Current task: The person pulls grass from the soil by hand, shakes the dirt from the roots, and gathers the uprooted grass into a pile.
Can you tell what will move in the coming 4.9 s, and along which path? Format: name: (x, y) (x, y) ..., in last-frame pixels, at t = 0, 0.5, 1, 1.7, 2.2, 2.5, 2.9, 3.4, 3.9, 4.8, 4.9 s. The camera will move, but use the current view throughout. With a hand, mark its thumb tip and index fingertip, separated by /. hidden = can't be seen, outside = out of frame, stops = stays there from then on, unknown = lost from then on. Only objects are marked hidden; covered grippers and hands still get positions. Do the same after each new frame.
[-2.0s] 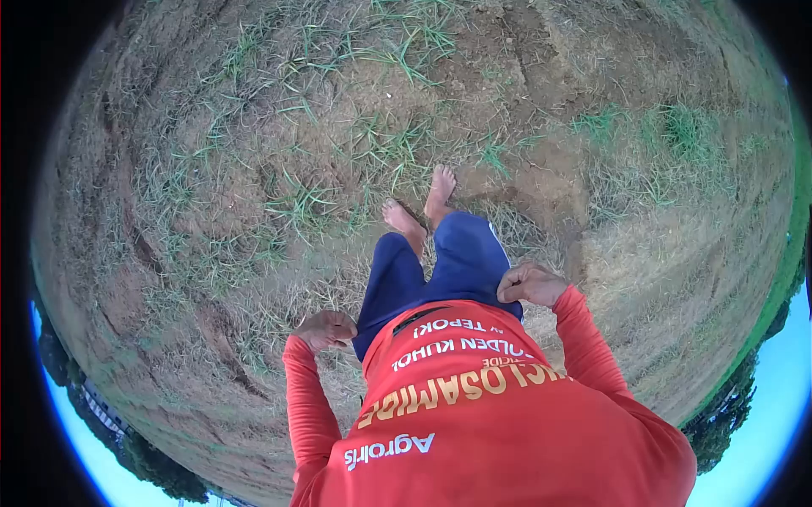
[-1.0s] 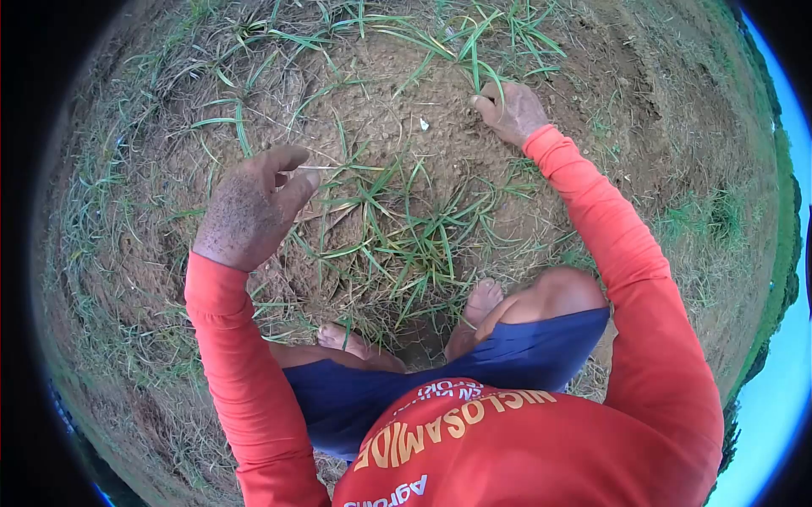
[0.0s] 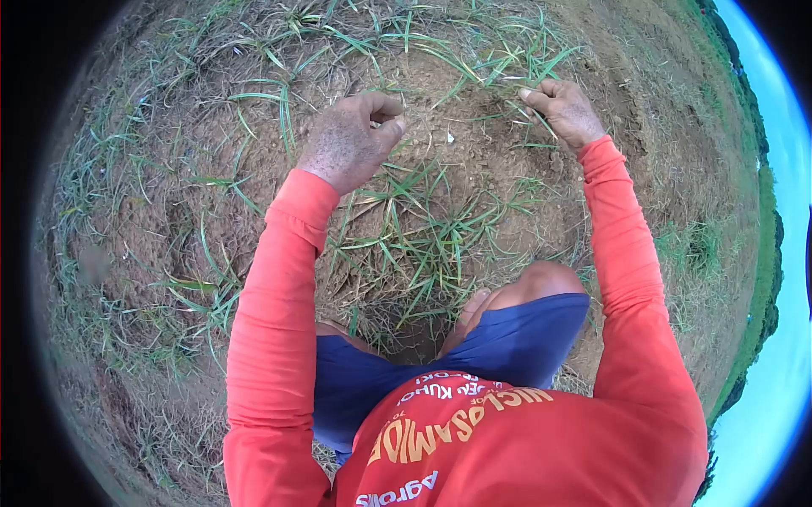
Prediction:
bunch of green grass: (527, 79) (504, 69) (496, 65) (536, 44) (378, 87) (349, 119) (238, 104) (231, 113) (238, 116) (348, 68) (346, 72)
small grass tuft: hidden hidden hidden hidden hidden (486, 54) (486, 54) (480, 54) (484, 60) (404, 58) (356, 68)
left hand: (410, 126)/(397, 111) (339, 135)/(329, 138) (320, 120)/(307, 135) (337, 110)/(318, 121) (396, 106)/(393, 87) (335, 145)/(333, 136) (239, 144)/(245, 137) (242, 137)/(246, 133) (242, 154)/(249, 145) (368, 84)/(354, 82) (364, 96)/(343, 91)
right hand: (525, 96)/(533, 111) (475, 98)/(476, 90) (486, 97)/(493, 95) (540, 46)/(552, 53) (467, 94)/(469, 100) (445, 91)/(446, 78) (454, 75)/(460, 72) (470, 76)/(481, 75) (493, 65)/(495, 64) (420, 67)/(420, 67) (367, 77)/(371, 70)

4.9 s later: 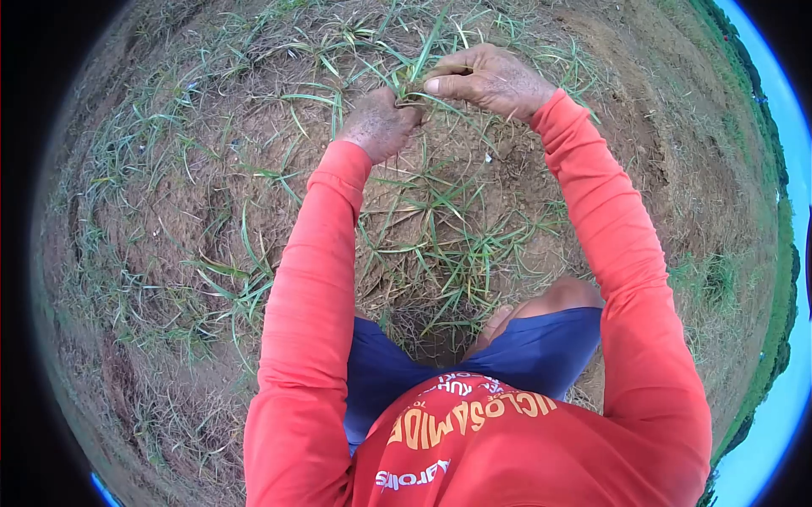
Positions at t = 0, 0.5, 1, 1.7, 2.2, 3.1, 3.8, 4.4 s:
bunch of green grass: (409, 86) (261, 76) (267, 85) (352, 79) (163, 111) (166, 123) (219, 90) (305, 78)
grass tuft with roots: hidden (423, 85) (433, 85) (381, 77) hidden hidden hidden hidden
grass tuft with roots: hidden (331, 103) (331, 103) (327, 101) (325, 100) (329, 85) (376, 67) hidden
left hand: (420, 110)/(398, 104) (273, 92)/(264, 116) (284, 97)/(276, 111) (382, 99)/(376, 111) (187, 122)/(192, 134) (185, 124)/(189, 133) (246, 115)/(243, 132) (320, 84)/(305, 101)
right hand: (431, 93)/(431, 88) (428, 108)/(430, 99) (446, 76)/(449, 73) (373, 84)/(380, 83) (331, 104)/(338, 82) (337, 71)/(342, 64) (373, 68)/(388, 65) (437, 171)/(431, 155)

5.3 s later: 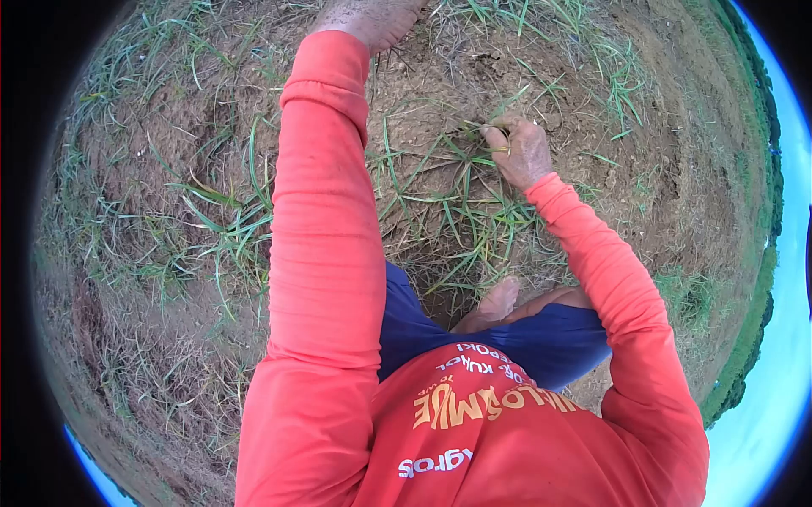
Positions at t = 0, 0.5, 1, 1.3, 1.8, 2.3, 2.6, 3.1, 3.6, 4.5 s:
bunch of green grass: outside (453, 6) (469, 10) (460, 10) hidden hidden hidden hidden hidden (523, 77)
thin grass tuft: (492, 129) (544, 81) hidden hidden hidden hidden hidden hidden hidden hidden
long-bladed grass tuft: (469, 160) (469, 160) (469, 160) (472, 157) (491, 157) (487, 153) (487, 153) (479, 171) (508, 174) (548, 111)
left hand: outside (463, 42)/(427, 37) (438, 28)/(430, 17) (433, 23)/(418, 11) (430, 23)/(409, 14) (423, 22)/(408, 17) (421, 23)/(409, 10) (434, 23)/(421, 11) (425, 23)/(413, 10) (515, 109)/(497, 84)
right hand: (488, 130)/(493, 128) (531, 90)/(532, 99) (485, 158)/(486, 139) (477, 144)/(480, 137) (502, 150)/(508, 148) (558, 109)/(558, 111) (522, 146)/(519, 133) (496, 165)/(491, 155) (518, 164)/(520, 154) (543, 120)/(539, 100)

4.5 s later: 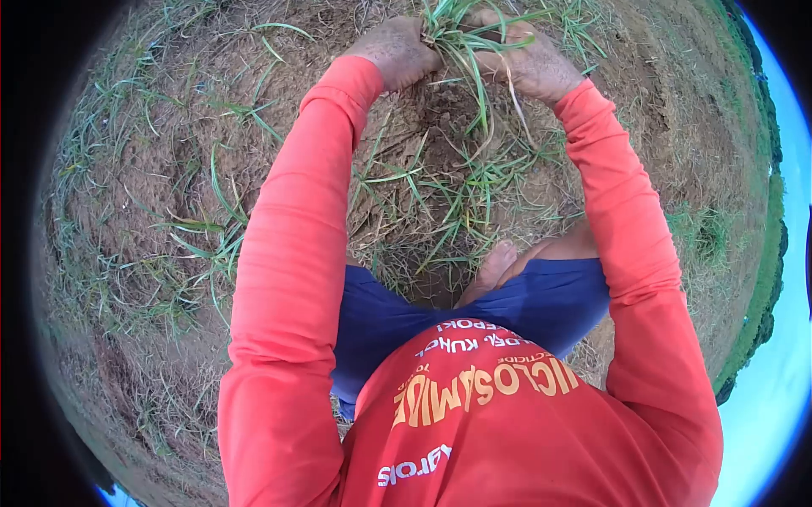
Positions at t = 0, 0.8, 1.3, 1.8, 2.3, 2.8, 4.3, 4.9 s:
bunch of green grass: (444, 32) (407, 29) (382, 29) (461, 33) (459, 33) (466, 38) (480, 59) (451, 46)
left hand: (442, 65)/(423, 47) outside (394, 21)/(390, 19) (422, 30)/(416, 28) (421, 24)/(424, 15) (412, 35)/(414, 32) (457, 53)/(453, 51) (407, 31)/(414, 26)
right hand: (476, 67)/(468, 49) (461, 137)/(470, 130) (491, 111)/(502, 111) (482, 157)/(501, 160) (482, 184)/(494, 174) (492, 183)/(496, 186) (497, 119)/(518, 123) (481, 188)/(486, 187)

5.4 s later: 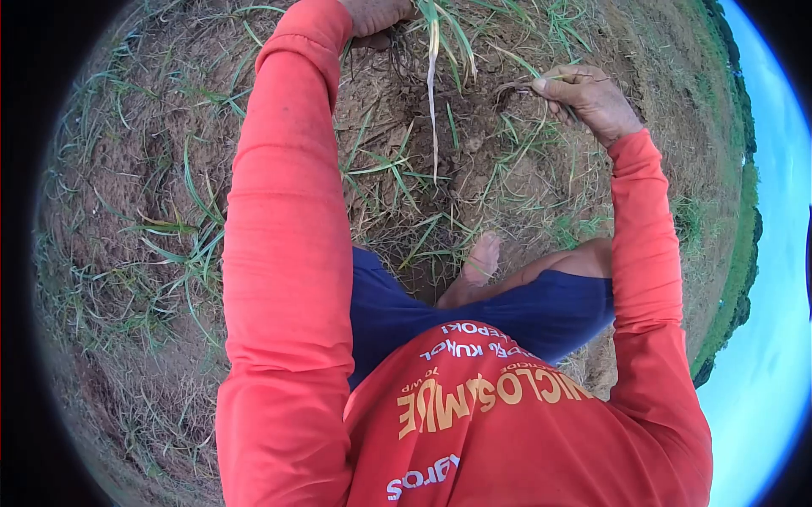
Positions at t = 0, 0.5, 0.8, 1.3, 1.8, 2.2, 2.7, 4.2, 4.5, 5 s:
bunch of green grass: (429, 18) outside outside outside outside outside outside outside outside outside
thin grass tuft: (530, 84) (543, 59) (558, 7) (469, 40) hidden hidden hidden hidden hidden hidden
grass tuft with soil clod: hidden (556, 12) (556, 12) (556, 12) (556, 12) outside outside (558, 10) (560, 14) outside
left hand: (412, 10)/(410, 7) (343, 9)/(319, 13) outside/(407, 5) (421, 6)/(418, 9) outside outside outside/(321, 1) (322, 5)/(304, 5) (314, 14)/(294, 11) (334, 9)/(320, 4)
right hand: (540, 85)/(546, 102) (535, 62)/(539, 65) (546, 13)/(535, 12) (472, 51)/(461, 45) (538, 10)/(538, 12) (553, 7)/(552, 6) (566, 4)/(566, 3) (560, 24)/(564, 25) (571, 22)/(574, 22) outside

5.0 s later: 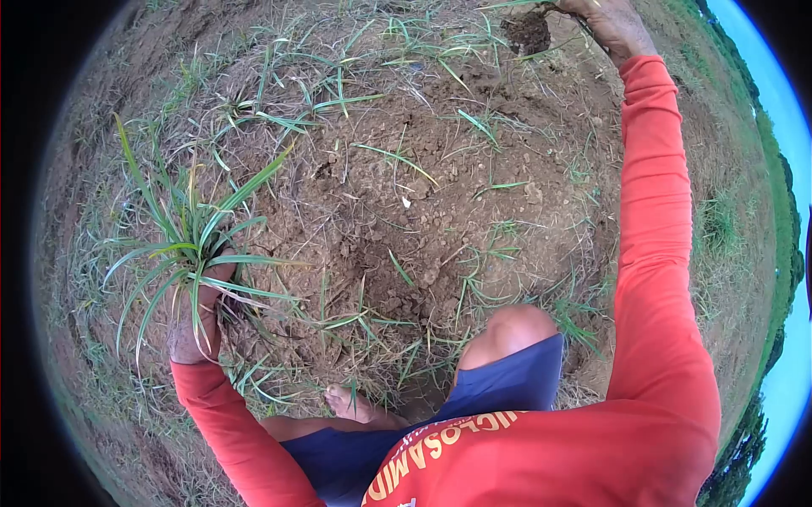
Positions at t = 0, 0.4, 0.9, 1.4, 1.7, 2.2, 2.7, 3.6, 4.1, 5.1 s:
bunch of green grass: (193, 253) (180, 279) (197, 255) (246, 213) (248, 218) (177, 241) (179, 456) (209, 436) stops
grass tuft with soil clod: (530, 23) (512, 49) (473, 91) (395, 187) (280, 276) hidden hidden hidden hidden hidden
broad-bladed grass tuft: hidden hidden (218, 382) (218, 382) (218, 382) (218, 382) (218, 382) (218, 382) (211, 371) (161, 380)
left hand: (224, 269)/(220, 253) (209, 287)/(216, 271) (225, 264)/(234, 251) (270, 217)/(279, 222) (262, 214)/(284, 213) (198, 240)/(205, 228) (189, 455)/(186, 455) (234, 374)/(222, 371) (229, 368)/(227, 368) (171, 374)/(176, 376)
right hand: outside (519, 58)/(532, 56) (477, 107)/(484, 97) (421, 166)/(435, 158) (356, 167)/(367, 178) (312, 253)/(293, 228) (379, 198)/(381, 189) (395, 207)/(388, 191) (392, 203)/(385, 191) (393, 207)/(392, 198)

